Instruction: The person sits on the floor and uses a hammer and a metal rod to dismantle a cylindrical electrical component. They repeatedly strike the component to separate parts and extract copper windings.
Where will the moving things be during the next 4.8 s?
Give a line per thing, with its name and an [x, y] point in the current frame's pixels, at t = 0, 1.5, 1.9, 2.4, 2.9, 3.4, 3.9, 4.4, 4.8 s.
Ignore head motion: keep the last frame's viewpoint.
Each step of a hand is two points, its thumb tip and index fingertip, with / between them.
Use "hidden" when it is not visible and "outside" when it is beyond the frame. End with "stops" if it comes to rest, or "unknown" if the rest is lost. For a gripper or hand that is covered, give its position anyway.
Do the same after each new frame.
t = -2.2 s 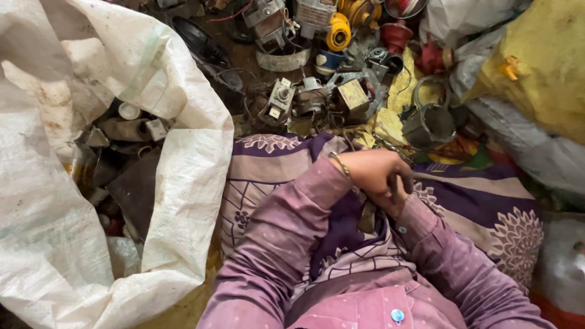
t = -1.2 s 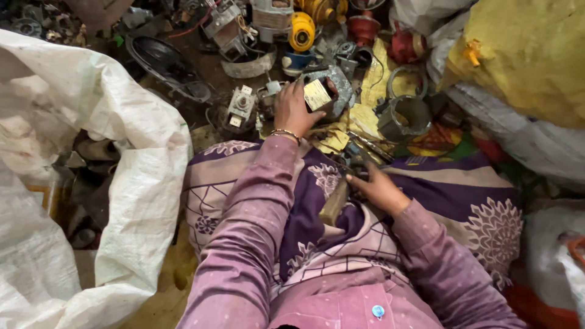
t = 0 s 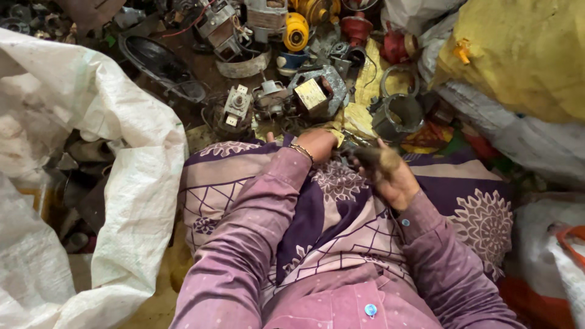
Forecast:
hammer with wooden handle: [375, 157] [367, 157] [363, 160] [362, 159] [361, 160] [362, 162] [363, 163] [360, 171] [355, 176]
round grey metal end cap: hidden hidden [348, 116] [355, 97] [347, 99] [346, 128] [382, 79] stops
left hand: [325, 156]/[331, 148] [332, 152]/[334, 146] [349, 131]/[342, 97] [352, 101]/[346, 96] [334, 85]/[349, 90] [345, 113]/[337, 119] [341, 96]/[333, 91] [313, 108]/[297, 74] [319, 119]/[303, 85]
right hand: [383, 143]/[360, 147] [374, 147]/[358, 149] [369, 150]/[357, 151] [370, 149]/[357, 151] [368, 149]/[357, 151] [368, 150]/[356, 153] [369, 152]/[356, 152] [363, 150]/[351, 158] [354, 155]/[347, 164]

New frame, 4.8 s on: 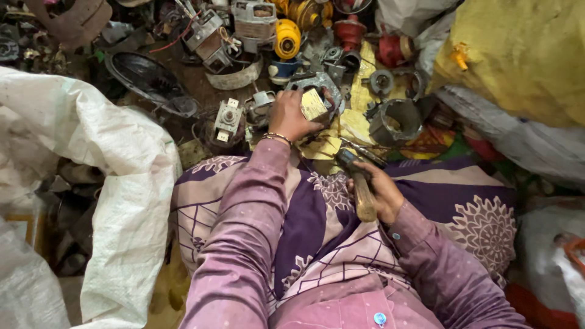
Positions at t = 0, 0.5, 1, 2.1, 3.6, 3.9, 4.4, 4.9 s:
hammer with wooden handle: [359, 185] [386, 184] [358, 127] [402, 95] [391, 96] [426, 101] [425, 98] [414, 106]
brass-coloured motor stator: [314, 105] [321, 103] [318, 105] [326, 100] [328, 99] [325, 90] [331, 98] [334, 103]
left hand: [320, 126]/[302, 92] [322, 126]/[307, 87] [325, 128]/[312, 93] [331, 124]/[309, 94] [329, 118]/[315, 85] [335, 114]/[320, 67] [336, 112]/[315, 91] [323, 116]/[327, 86]
right hand: [357, 163]/[351, 172] [370, 178]/[384, 144] [354, 136]/[369, 126] [394, 113]/[402, 117] [384, 121]/[390, 124] [410, 119]/[412, 119] [408, 120]/[409, 121] [401, 125]/[408, 123]

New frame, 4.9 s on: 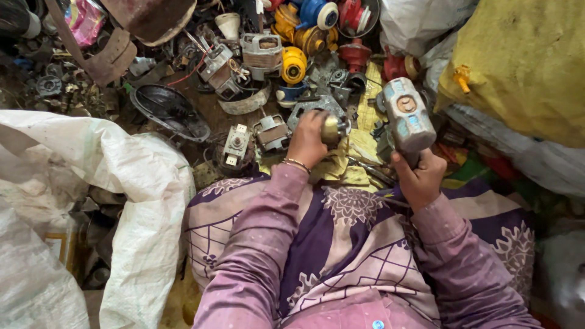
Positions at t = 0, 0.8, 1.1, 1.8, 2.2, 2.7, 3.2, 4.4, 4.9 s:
hammer with wooden handle: [409, 133] [392, 139] [492, 109] [398, 157] [399, 154] [395, 147] [403, 148] [361, 155] [362, 192]
brass-coloured motor stator: [333, 128] [324, 117] [331, 126] [329, 119] [316, 124] [327, 135] [326, 131] [319, 132] [311, 117]
left hand: [324, 139]/[327, 110] [333, 139]/[318, 114] [335, 143]/[326, 116] [331, 136]/[324, 107] [324, 127]/[300, 110] [341, 149]/[310, 121] [334, 145]/[314, 116] [327, 145]/[311, 128] [327, 134]/[303, 111]
right hand: [395, 152]/[404, 148] [376, 148]/[385, 158] [453, 139]/[439, 149] [383, 156]/[383, 164] [383, 155]/[385, 169] [382, 154]/[382, 163] [391, 158]/[392, 156] [356, 158]/[365, 165] [374, 195]/[385, 166]

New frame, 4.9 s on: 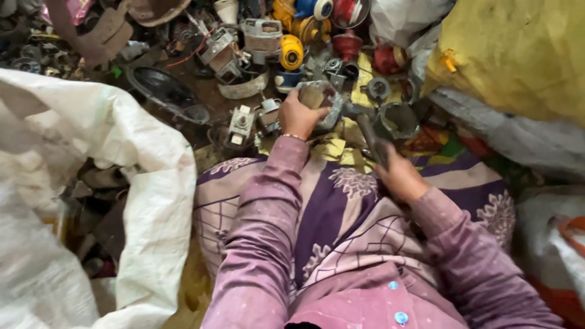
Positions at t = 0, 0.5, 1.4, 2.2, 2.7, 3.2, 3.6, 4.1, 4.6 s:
hammer with wooden handle: [375, 146] [367, 168] stops
brass-coloured motor stator: [312, 96] [325, 147] [383, 137] [310, 126] [291, 115] [257, 105] [226, 107] [279, 112] [306, 120]
dark copper winding coil: hidden hidden hidden hidden [400, 131] [387, 125] [504, 130] [456, 132] hidden
left hand: [327, 111]/[303, 91] [335, 157]/[323, 119] [358, 140]/[355, 146] [294, 108]/[300, 109] [265, 100]/[279, 94] [232, 101]/[247, 83] [203, 103]/[213, 87] [243, 105]/[269, 87] [276, 102]/[310, 95]
right hand: [373, 166]/[381, 139] [352, 163]/[362, 134] [398, 140]/[406, 130] [312, 154]/[319, 141] [423, 134]/[413, 129] [410, 129]/[397, 123] [469, 137]/[461, 134] [477, 141]/[471, 141] [312, 151]/[327, 103]

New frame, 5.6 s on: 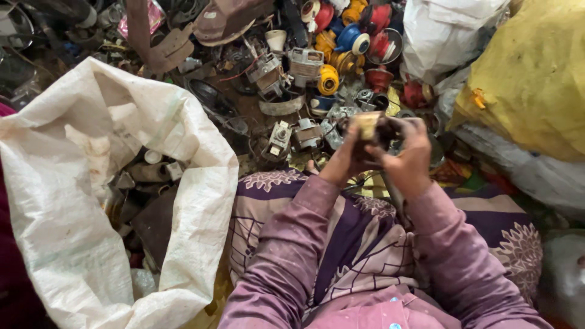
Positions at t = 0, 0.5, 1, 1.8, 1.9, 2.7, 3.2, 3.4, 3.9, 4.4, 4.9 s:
hammer with wooden handle: [395, 194] [395, 194] [395, 194] [390, 192] [392, 189] [389, 152] [452, 132] [387, 153] [468, 119] [444, 145] [409, 167]
brass-coloured motor stator: [374, 132] [379, 139] [413, 151] [348, 142] [349, 142] [346, 143] [349, 144] [346, 144] [345, 143] [344, 141] [354, 135]
loose copper wire strands: hidden [351, 142] [346, 122] hidden hidden hidden hidden hidden hidden hidden hidden
left hand: [349, 128]/[373, 134] [381, 155]/[365, 136] [354, 143]/[347, 122] [357, 160]/[335, 124] [352, 163]/[337, 125] [345, 158]/[337, 129] [353, 163]/[338, 129] [351, 161]/[340, 127] [347, 162]/[334, 128] [352, 159]/[338, 129] [371, 149]/[346, 115]
right hand: [369, 148]/[388, 123] [399, 141]/[384, 139] [415, 150]/[409, 142] [383, 174]/[376, 178] [382, 172]/[375, 179] [382, 175]/[396, 140] [430, 146]/[448, 121] [376, 164]/[381, 140] [438, 139]/[441, 123] [434, 146]/[433, 132] [396, 170]/[402, 140]

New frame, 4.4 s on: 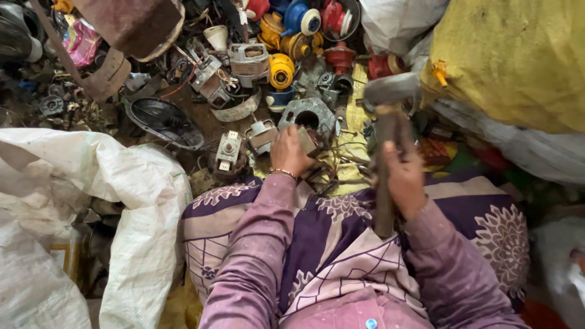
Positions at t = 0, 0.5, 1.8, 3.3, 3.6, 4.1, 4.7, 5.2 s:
hammer with wooden handle: [388, 151] [346, 183] [365, 177] [365, 202] [356, 199] [353, 195] [361, 226] [361, 226]
brass-coloured motor stator: [306, 140] [303, 140] [315, 137] [296, 130] [295, 132] [289, 132] [337, 153] [345, 155]
left hand: [317, 158]/[297, 127] [325, 152]/[290, 120] [330, 155]/[304, 119] [275, 124]/[296, 114] [281, 124]/[293, 117] [281, 130]/[283, 122] [316, 138]/[335, 139] [331, 143]/[344, 144]
right hand: [387, 147]/[391, 127] [343, 180]/[348, 145] [363, 184]/[372, 145] [352, 190]/[354, 178] [345, 184]/[344, 187] [347, 178]/[343, 185] [331, 184]/[356, 139] [335, 177]/[353, 142]

